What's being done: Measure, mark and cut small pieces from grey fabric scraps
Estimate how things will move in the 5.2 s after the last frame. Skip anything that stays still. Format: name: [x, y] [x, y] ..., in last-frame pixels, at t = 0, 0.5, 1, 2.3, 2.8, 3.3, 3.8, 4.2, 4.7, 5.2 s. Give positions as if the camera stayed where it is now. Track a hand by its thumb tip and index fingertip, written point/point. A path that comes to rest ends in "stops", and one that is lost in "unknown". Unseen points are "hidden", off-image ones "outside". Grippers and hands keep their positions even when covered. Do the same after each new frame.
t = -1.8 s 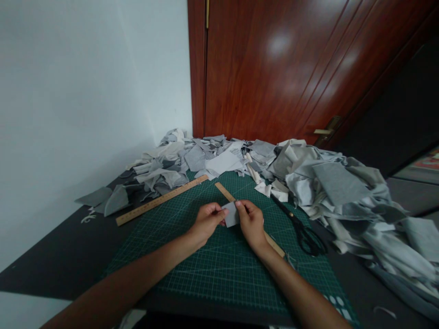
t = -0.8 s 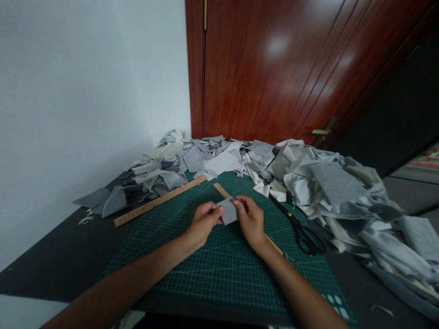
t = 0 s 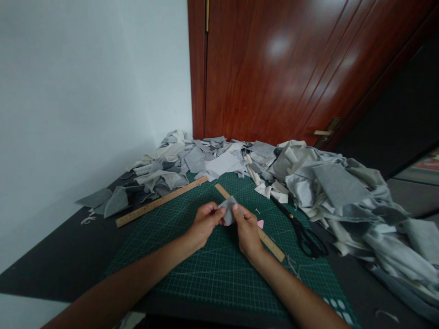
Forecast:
small grey fabric piece: [228, 210] [224, 211] [224, 208] [220, 205] [229, 219] [229, 219] [228, 220] [227, 221] [228, 221] [224, 213]
left hand: [229, 209]/[220, 217] [229, 211]/[221, 217] [228, 210]/[223, 214] [225, 205]/[225, 213] [228, 209]/[227, 218] [228, 211]/[228, 216] [230, 211]/[227, 212] [227, 209]/[227, 212] [232, 213]/[228, 214] [227, 208]/[223, 212]
right hand: [234, 205]/[226, 212] [230, 218]/[220, 206] [229, 220]/[220, 203] [223, 221]/[220, 203] [228, 209]/[226, 211] [228, 211]/[228, 212] [227, 211]/[227, 212] [227, 211]/[226, 212] [230, 210]/[229, 213] [237, 210]/[228, 199]

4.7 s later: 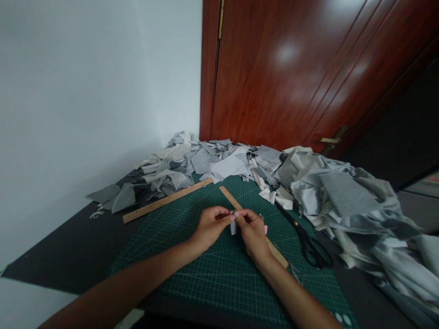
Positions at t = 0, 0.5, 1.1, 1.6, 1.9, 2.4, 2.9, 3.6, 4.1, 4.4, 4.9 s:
small grey fabric piece: [233, 224] [228, 215] [234, 214] [233, 220] [231, 219] [229, 220] [231, 223] [229, 209] [230, 215] stops
left hand: [237, 216]/[232, 217] [232, 210]/[227, 214] [233, 210]/[231, 206] [236, 217]/[233, 217] [235, 215]/[231, 217] [233, 216]/[233, 218] [238, 219]/[234, 219] [231, 208]/[224, 216] [234, 210]/[231, 211] [231, 209]/[228, 215] [233, 210]/[232, 212]
right hand: [234, 213]/[233, 215] [242, 214]/[233, 202] [233, 216]/[229, 217] [227, 220]/[227, 223] [229, 219]/[229, 214] [234, 217]/[232, 217] [235, 216]/[235, 219] [234, 213]/[237, 201] [234, 210]/[239, 221] stops

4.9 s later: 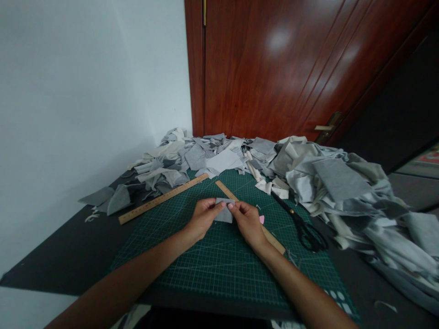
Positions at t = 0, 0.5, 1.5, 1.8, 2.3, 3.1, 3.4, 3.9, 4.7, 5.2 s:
left hand: [228, 203]/[228, 206] [231, 207]/[231, 206] [230, 206]/[228, 214] [227, 203]/[226, 211] [221, 195]/[226, 205] [232, 209]/[232, 212] [231, 208]/[231, 212] [229, 207]/[228, 212] [223, 209]/[227, 201] [229, 207]/[230, 210]
right hand: [229, 204]/[233, 215] [229, 205]/[230, 211] [234, 205]/[232, 208] [234, 212]/[228, 210] [230, 213]/[226, 214] [232, 213]/[227, 214] [230, 214]/[225, 215] [227, 217]/[224, 216] [227, 210]/[227, 212] [227, 208]/[230, 213]

